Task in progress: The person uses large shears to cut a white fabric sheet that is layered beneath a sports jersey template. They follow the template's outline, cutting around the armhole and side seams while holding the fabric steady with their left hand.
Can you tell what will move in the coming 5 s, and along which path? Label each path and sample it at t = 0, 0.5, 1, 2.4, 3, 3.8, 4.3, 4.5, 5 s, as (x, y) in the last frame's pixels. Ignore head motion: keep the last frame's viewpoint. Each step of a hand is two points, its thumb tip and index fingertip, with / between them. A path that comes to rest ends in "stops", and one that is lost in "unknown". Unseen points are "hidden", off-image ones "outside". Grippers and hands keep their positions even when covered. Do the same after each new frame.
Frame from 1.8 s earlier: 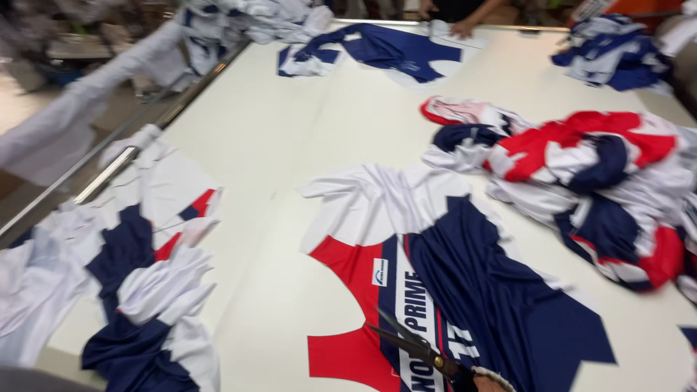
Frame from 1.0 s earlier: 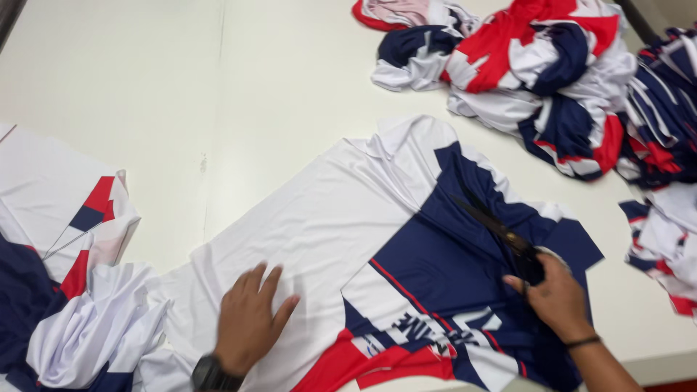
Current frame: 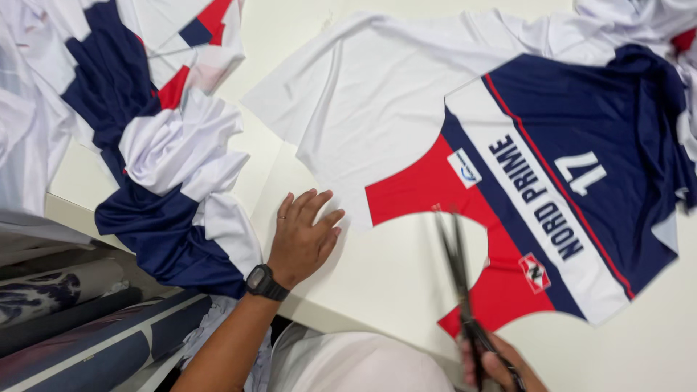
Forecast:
large black shears: (466, 307) (384, 304) (375, 294) (373, 280) (368, 261) (401, 295) (502, 323) (611, 284) (620, 32)
white fabric with navy and red jersey print: (485, 136) (485, 136) (485, 136) (485, 136) (485, 136) (468, 137) (446, 180) (443, 226) (451, 140)
left hand: (335, 230)/(341, 211) (329, 245)/(333, 220) (328, 243)/(331, 219) (330, 238)/(333, 214) (329, 236)/(332, 212) (325, 192)/(325, 188) (269, 229)/(260, 210) (323, 217)/(329, 194) (379, 34)/outside
right hand: (487, 348)/(469, 340) (390, 334)/(388, 347) (376, 320)/(381, 340) (371, 301)/(380, 327) (367, 283)/(372, 306) (389, 328)/(407, 331) (485, 359)/(520, 350) (558, 319)/(606, 327) (587, 86)/(642, 74)

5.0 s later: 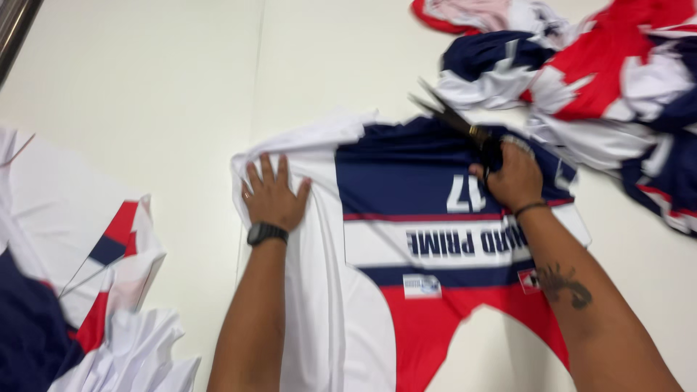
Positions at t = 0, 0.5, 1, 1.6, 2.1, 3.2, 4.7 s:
large black shears: (470, 132) (437, 232) (400, 331) outside outside outside outside
white fabric with navy and red jersey print: (397, 223) (366, 200) (367, 224) (391, 237) (380, 238) stops
left hand: (309, 184)/(283, 161) (336, 345)/(327, 310) (324, 390)/(302, 350) outside outside outside outside
right hand: (470, 169)/(499, 151) (441, 288)/(445, 272) outside/(433, 351) outside outside outside outside

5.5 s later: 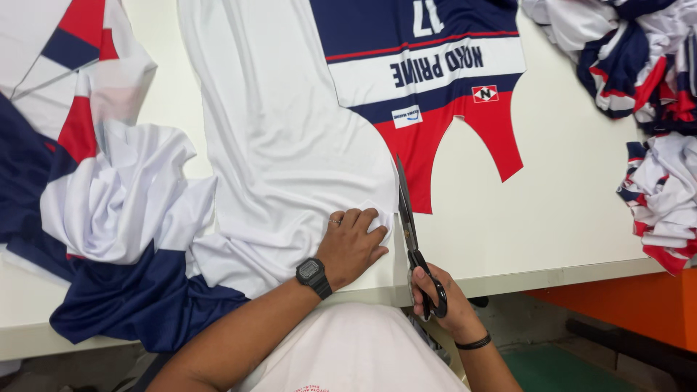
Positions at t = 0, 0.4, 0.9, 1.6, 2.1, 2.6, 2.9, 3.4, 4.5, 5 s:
large black shears: (412, 245) (413, 246) (423, 243) (418, 228) (415, 223) (420, 222) (420, 219) (420, 202) (419, 178) (421, 171)
left hand: (383, 254)/(382, 233) (383, 254)/(383, 232) (384, 256)/(381, 235) (381, 231)/(365, 208) (381, 231)/(365, 209) (380, 232)/(364, 210) (380, 223)/(357, 202) (375, 207)/(345, 184) stops
right hand: (417, 268)/(416, 290) (416, 267)/(420, 290) (424, 265)/(431, 284) (428, 247)/(432, 266) (422, 241)/(427, 260) (427, 240)/(439, 256) (431, 235)/(440, 251) (430, 216)/(438, 232) (433, 188)/(442, 201) (433, 183)/(449, 190)

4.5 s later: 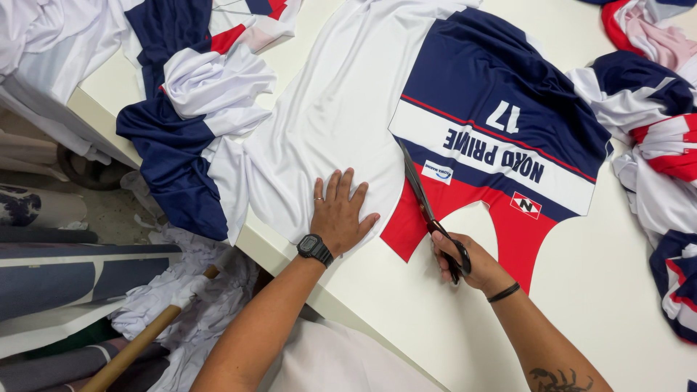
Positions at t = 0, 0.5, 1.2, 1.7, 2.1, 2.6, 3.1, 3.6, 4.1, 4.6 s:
large black shears: (429, 217) (434, 212) (445, 205) (439, 189) (441, 191) (502, 210) (536, 271) (434, 284) (579, 185) (567, 183)
white fabric with navy and red jersey print: (430, 126) (430, 126) (430, 126) (430, 126) (430, 126) (433, 132) (446, 157) (440, 186) (454, 182) (439, 180)
left hand: (375, 216)/(363, 185) (376, 216)/(363, 184) (375, 217)/(363, 185) (373, 217)/(362, 185) (374, 218)/(363, 187) (362, 203)/(361, 202) (315, 215)/(306, 192) (395, 60)/(396, 40) (443, 38)/(440, 13) (394, 81)/(391, 35)
right hand: (435, 230)/(439, 254) (438, 226)/(451, 248) (453, 218)/(469, 238) (448, 200)/(461, 223) (445, 207)/(467, 223) (496, 254)/(528, 236) (505, 298)/(545, 293) (438, 292)/(480, 279) (546, 215)/(595, 212) (529, 208)/(575, 210)

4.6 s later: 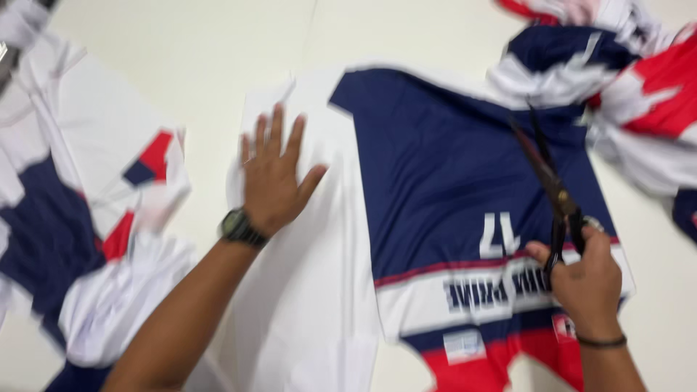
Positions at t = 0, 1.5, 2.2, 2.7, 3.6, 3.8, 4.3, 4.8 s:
large black shears: (560, 196) outside outside (394, 391) (392, 383) (393, 381) (391, 352) (391, 345)
white fabric with navy and red jersey print: (419, 240) (393, 262) stops
left hand: (326, 162)/(300, 112) (312, 385)/(300, 339) (311, 381)/(299, 334) stops
right hand: (526, 240)/(578, 223) outside outside outside outside outside (395, 381)/outside (388, 376)/outside

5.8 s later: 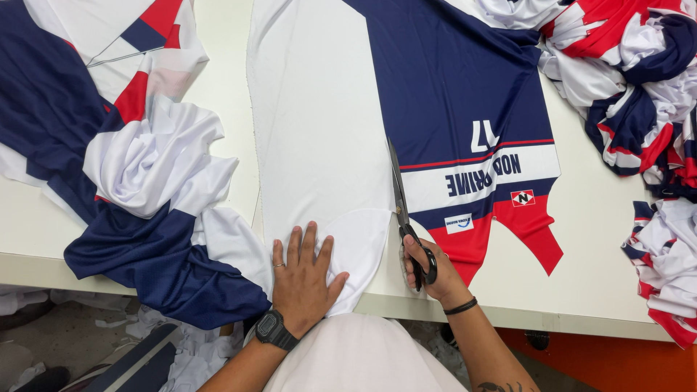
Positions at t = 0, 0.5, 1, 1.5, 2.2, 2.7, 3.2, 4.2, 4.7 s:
large black shears: (403, 218) (401, 197) (400, 193) (399, 170) (396, 153) (390, 142) (388, 131) (389, 102) (385, 91)
right hand: (407, 236)/(407, 258) (410, 212)/(406, 236) (400, 209)/(408, 230) (407, 177)/(401, 205) (401, 158)/(398, 188) (393, 145)/(395, 173) (393, 132)/(392, 162) (389, 106)/(392, 136) (391, 88)/(391, 122)

